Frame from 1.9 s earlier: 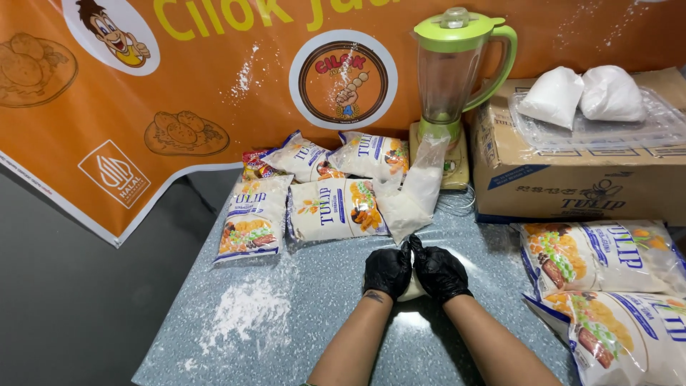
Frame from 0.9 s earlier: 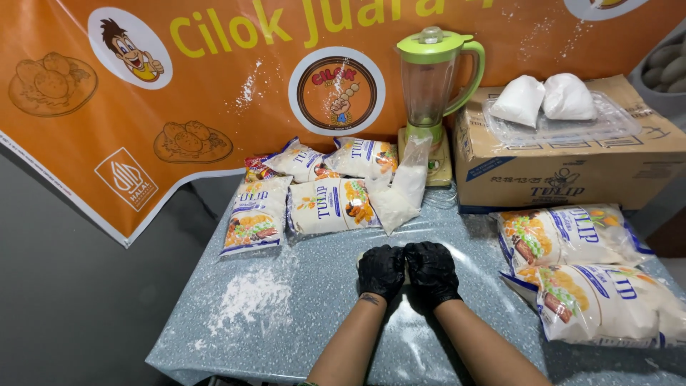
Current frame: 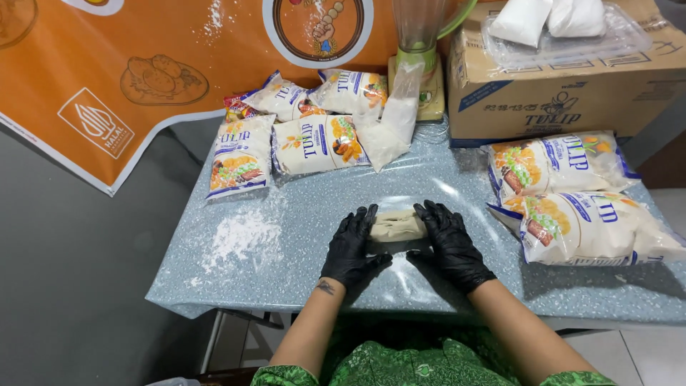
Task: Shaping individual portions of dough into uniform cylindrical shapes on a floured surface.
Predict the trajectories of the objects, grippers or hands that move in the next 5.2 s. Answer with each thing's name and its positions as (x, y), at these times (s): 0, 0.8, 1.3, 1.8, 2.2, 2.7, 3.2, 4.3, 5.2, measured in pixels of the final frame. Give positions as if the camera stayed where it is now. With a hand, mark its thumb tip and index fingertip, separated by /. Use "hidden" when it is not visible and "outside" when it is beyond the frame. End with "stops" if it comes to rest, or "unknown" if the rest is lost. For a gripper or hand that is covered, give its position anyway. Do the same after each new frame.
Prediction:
lump of pale dough: (398, 226) (397, 212) (396, 215) (398, 216) (399, 221) (402, 223) (410, 221) (400, 235) (395, 200)
left hand: (391, 262)/(375, 207) (391, 226)/(377, 199) (384, 236)/(367, 212) (401, 241)/(376, 218) (390, 232)/(379, 216) (408, 196)/(412, 186) (393, 191)/(409, 193) (396, 189)/(398, 197) (382, 147)/(386, 172)
right hand: (411, 257)/(415, 206) (406, 225)/(406, 197) (412, 231)/(417, 194) (409, 228)/(419, 201) (399, 250)/(427, 199) (395, 256)/(426, 203) (410, 247)/(417, 200) (396, 207)/(402, 196) (394, 162)/(396, 173)

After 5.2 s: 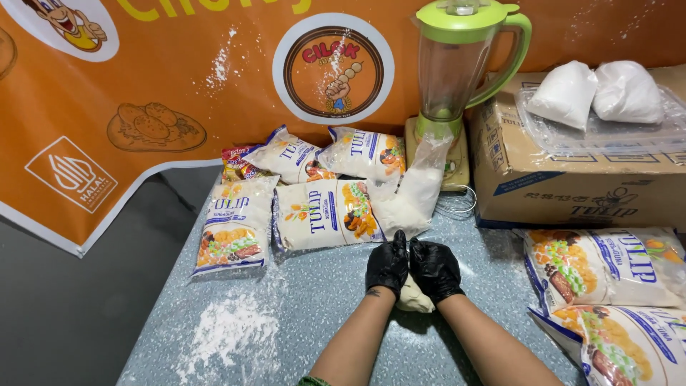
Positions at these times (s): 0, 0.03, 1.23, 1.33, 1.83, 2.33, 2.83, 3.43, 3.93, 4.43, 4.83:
lump of pale dough: (413, 292) (412, 292) (410, 357) (399, 369) (393, 356) (394, 298) (390, 286) (391, 312) (397, 352) (393, 350) (389, 321)
left hand: (400, 231)/(403, 256) (400, 230)/(402, 256) (398, 322)/(396, 304) (385, 328)/(390, 322) (380, 302)/(383, 319) (382, 253)/(382, 262) (378, 240)/(379, 248) (380, 260)/(377, 249) (403, 311)/(389, 297) (378, 292)/(387, 302) (370, 266)/(381, 285)
right hand: (412, 245)/(413, 255) (412, 244)/(413, 254) (395, 338)/(402, 322) (388, 344)/(387, 333) (381, 320)/(385, 325) (396, 263)/(396, 266) (398, 256)/(397, 250) (392, 275)/(391, 269) (395, 330)/(401, 308) (387, 317)/(393, 316) (385, 280)/(391, 293)

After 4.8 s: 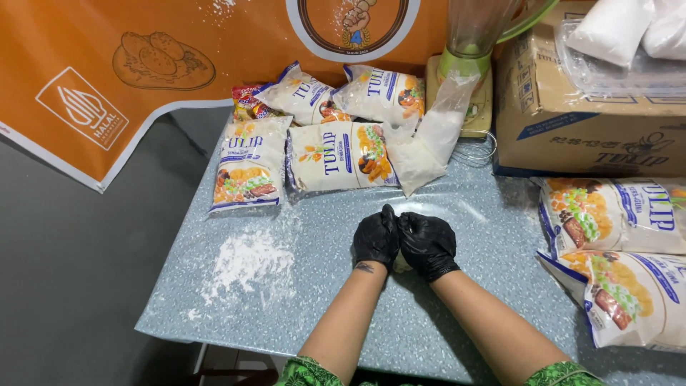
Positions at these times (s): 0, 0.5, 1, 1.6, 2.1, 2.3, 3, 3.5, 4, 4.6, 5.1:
lump of pale dough: (401, 257) (394, 241) (398, 240) (420, 277) (415, 277) (415, 270) (412, 252) (423, 268) (435, 295) (449, 334) (438, 301)
left hand: (385, 205)/(394, 225) (385, 183)/(390, 201) (386, 208)/(392, 203) (397, 273)/(400, 249) (407, 240)/(405, 247) (405, 236)/(403, 242) (403, 216)/(402, 203) (418, 247)/(415, 235) (438, 263)/(426, 268) (456, 318)/(458, 290) (430, 267)/(436, 262)
right hand: (399, 218)/(404, 231) (399, 193)/(403, 196) (404, 222)/(403, 201) (433, 295)/(426, 271) (409, 251)/(414, 251) (407, 245)/(413, 247) (405, 222)/(412, 223) (430, 266)/(431, 240) (449, 284)/(445, 264) (459, 310)/(450, 296) (445, 293)/(440, 270)

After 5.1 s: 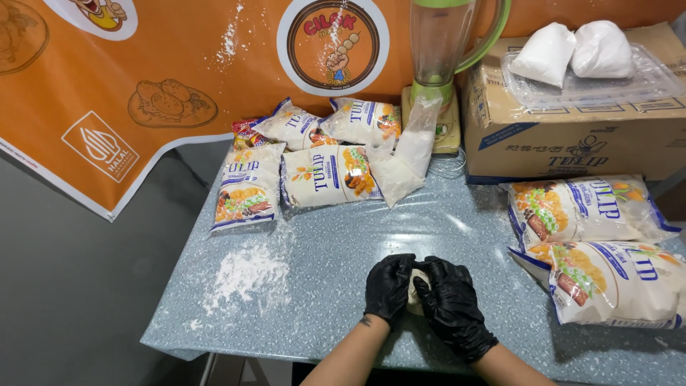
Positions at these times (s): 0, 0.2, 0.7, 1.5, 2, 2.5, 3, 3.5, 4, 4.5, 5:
lump of pale dough: (417, 291) (411, 294) (412, 295) (416, 266) (416, 276) (417, 246) (418, 231) (389, 252) (401, 267) (403, 271) (404, 280)
left hand: (408, 260)/(415, 257) (403, 253)/(414, 250) (407, 255)/(412, 265) (383, 249)/(386, 234) (374, 261)/(381, 245) (360, 232)/(369, 219) (348, 233)/(355, 218) (349, 226)/(366, 226) (360, 234)/(381, 231) (377, 238)/(394, 246) (372, 236)/(394, 247)
right hand: (421, 281)/(417, 263) (411, 272)/(408, 267) (408, 259)/(413, 264) (444, 254)/(439, 238) (418, 306)/(428, 257) (404, 249)/(406, 232) (391, 206)/(402, 205) (369, 266)/(369, 242) (439, 234)/(422, 227) (430, 245)/(409, 244) (414, 271)/(417, 256)

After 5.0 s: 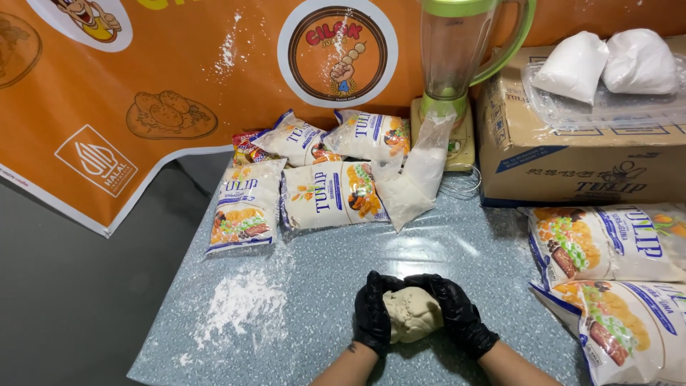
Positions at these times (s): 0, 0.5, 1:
lump of pale dough: (413, 314) (415, 312) (425, 301)
left hand: (378, 271)/(402, 282) (394, 280)/(407, 290) (417, 295)/(412, 268)
right hand: (424, 301)/(427, 282) (426, 285)/(413, 287) (431, 279)/(426, 264)

